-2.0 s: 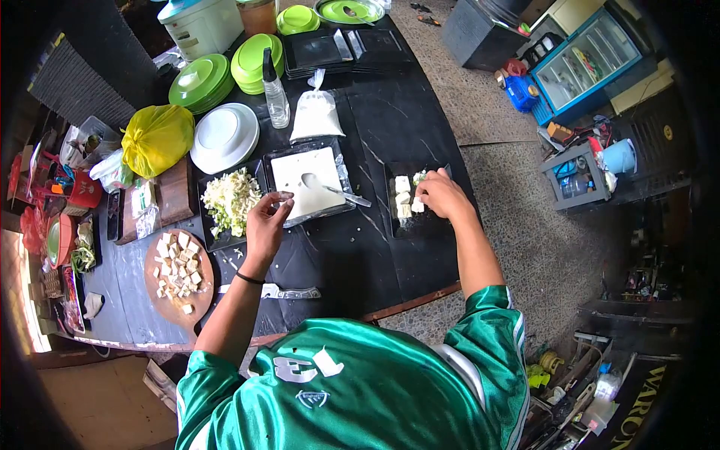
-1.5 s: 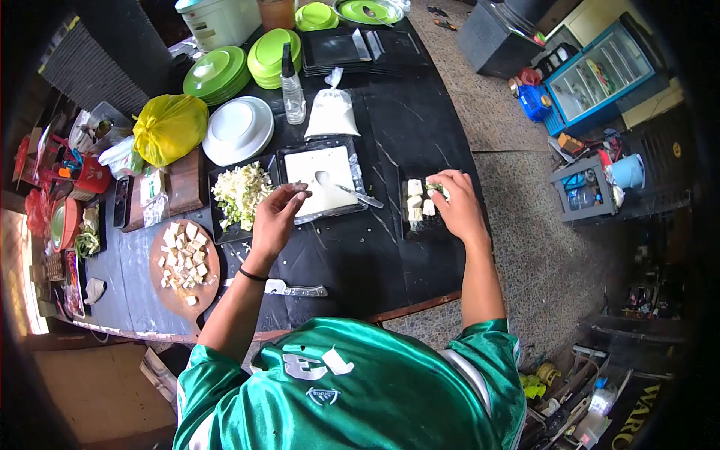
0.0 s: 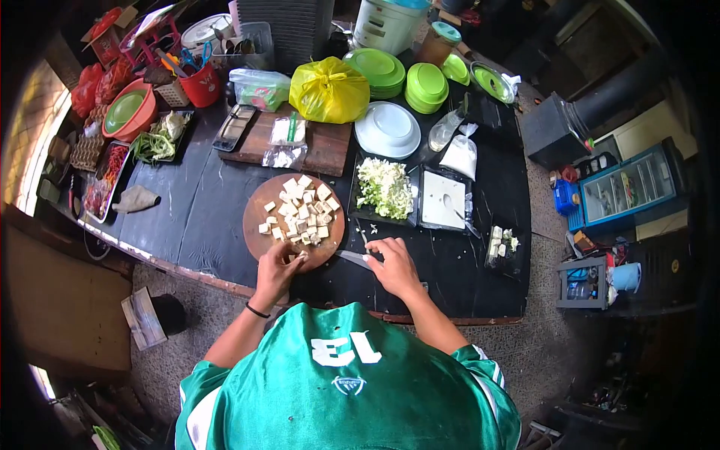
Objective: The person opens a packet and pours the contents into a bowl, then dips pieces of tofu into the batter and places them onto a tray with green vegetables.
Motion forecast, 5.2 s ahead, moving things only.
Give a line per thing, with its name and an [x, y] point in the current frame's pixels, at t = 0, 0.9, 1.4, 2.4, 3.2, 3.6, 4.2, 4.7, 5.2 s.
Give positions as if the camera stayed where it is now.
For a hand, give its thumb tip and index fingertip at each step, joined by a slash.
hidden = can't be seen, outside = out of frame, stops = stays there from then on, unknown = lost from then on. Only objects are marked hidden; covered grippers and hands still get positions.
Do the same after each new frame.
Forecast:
white tofu cube: [302, 255] [287, 239] [288, 240] [349, 210] [348, 216] [346, 214] [339, 208] [333, 202] [338, 212]
pinch of chopped green vegetables: hidden hidden hidden [360, 192] [355, 214] [352, 217] [351, 219] hidden hidden
left hand: [303, 261]/[296, 250] [287, 237]/[290, 238] [286, 240]/[291, 239] [334, 203]/[347, 212] [347, 217]/[352, 217] [345, 216]/[349, 216] [339, 208]/[338, 209] [328, 202]/[327, 206] [319, 207]/[332, 213]
right hand: [367, 258]/[370, 247] [372, 206]/[367, 194] [378, 187]/[380, 185] [368, 189]/[367, 182] [360, 204]/[359, 198] [361, 211]/[357, 204] [362, 217]/[356, 218] [381, 192]/[378, 190] [381, 186]/[381, 184]

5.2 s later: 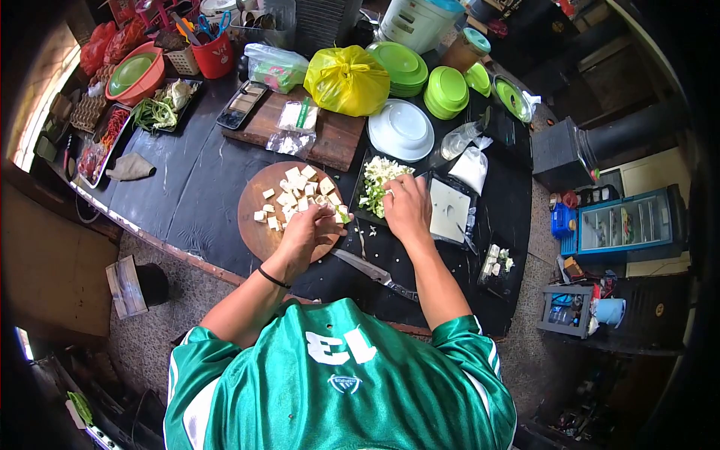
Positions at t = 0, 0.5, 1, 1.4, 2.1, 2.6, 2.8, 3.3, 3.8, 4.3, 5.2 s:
white tofu cube: [341, 213] [347, 221] [343, 222] [343, 220] [342, 218] [342, 213] [342, 216] [343, 221] [365, 230] [345, 238] [265, 248]
left hand: [322, 205]/[334, 212] [326, 209]/[340, 221] [323, 206]/[337, 220] [327, 209]/[340, 219] [334, 216]/[344, 219] [337, 214]/[345, 215] [341, 218]/[347, 217] [341, 222]/[347, 220] [358, 229]/[366, 230] [340, 237]/[347, 236] [263, 247]/[270, 244]
right hand: [390, 191]/[389, 188] [353, 214]/[352, 205] [348, 214]/[350, 209] [352, 225]/[355, 218] [353, 224]/[355, 218] [351, 215]/[361, 217] [349, 217]/[359, 221] [351, 224]/[360, 225] [440, 228]/[448, 227] [413, 242]/[419, 240] [328, 207]/[333, 198]

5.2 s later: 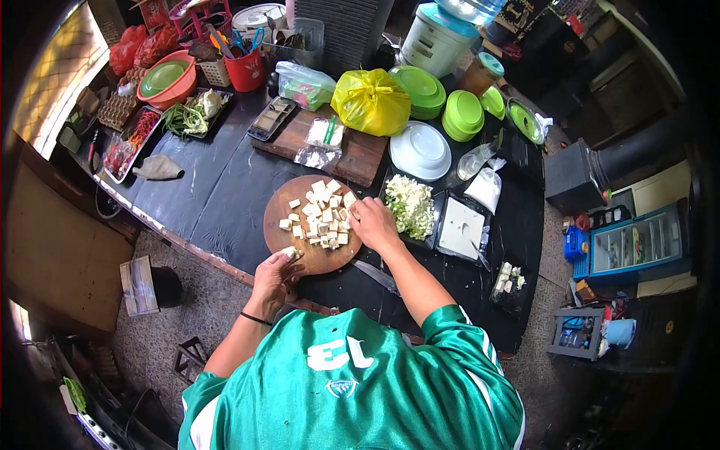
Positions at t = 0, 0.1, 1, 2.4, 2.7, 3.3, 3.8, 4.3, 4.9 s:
white tofu cube: [289, 253] [290, 251] [337, 237] [428, 251] [467, 240] [463, 235] [457, 220] [457, 225] [457, 227]
left hand: [288, 252]/[294, 250] [289, 250]/[295, 249] [334, 238]/[338, 239] [424, 252]/[427, 248] [425, 252]/[421, 243] [396, 254]/[395, 249] stops
right hand: [351, 218]/[356, 211] [349, 217]/[356, 212] [356, 238]/[358, 235] [433, 257]/[435, 254] [464, 241]/[468, 236] [461, 240]/[463, 234] [461, 226]/[461, 221] stops

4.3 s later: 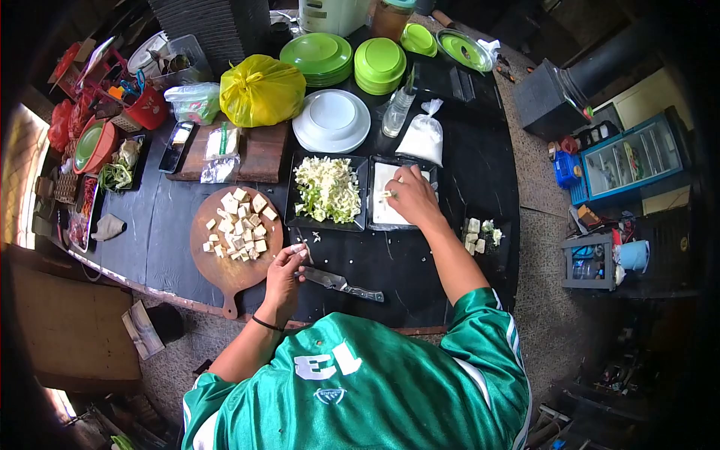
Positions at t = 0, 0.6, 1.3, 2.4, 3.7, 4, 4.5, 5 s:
white tofu cube: [386, 195] [385, 197] hidden hidden [416, 181] [416, 188] [412, 195] [501, 237]
left hand: [304, 253]/[303, 247] [305, 253]/[303, 249] [302, 252]/[299, 247] [303, 253]/[300, 247] [374, 224]/[371, 214] [413, 195]/[404, 187] [413, 199]/[406, 198] [397, 215]/[391, 206]
right hand: [392, 199]/[391, 191] [391, 198]/[391, 191] [385, 189]/[385, 183] [385, 197]/[382, 192] [418, 183]/[427, 166] [419, 188]/[428, 172] [417, 193]/[415, 188] [503, 237]/[502, 233]

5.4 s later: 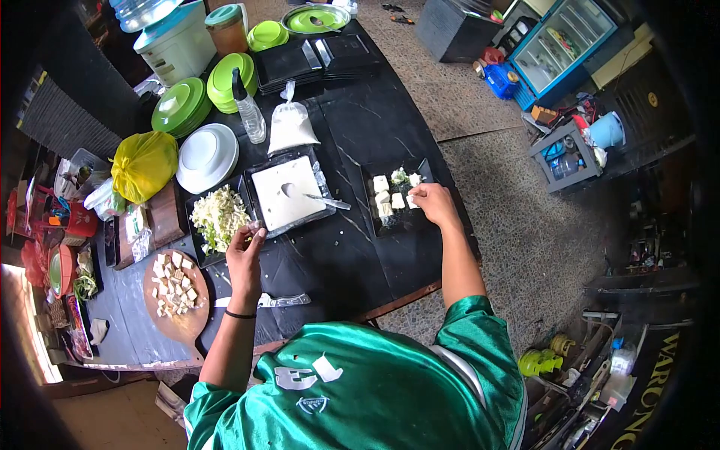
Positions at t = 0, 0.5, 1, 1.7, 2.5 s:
left hand: [262, 232]/[258, 226] [261, 234]/[258, 229] [255, 240]/[253, 234] [256, 246]/[254, 241] [204, 296]/[204, 289]
right hand: [413, 198]/[413, 192] [417, 195]/[419, 186] [407, 199]/[410, 186] [412, 218]/[414, 201] [285, 256]/[278, 240]

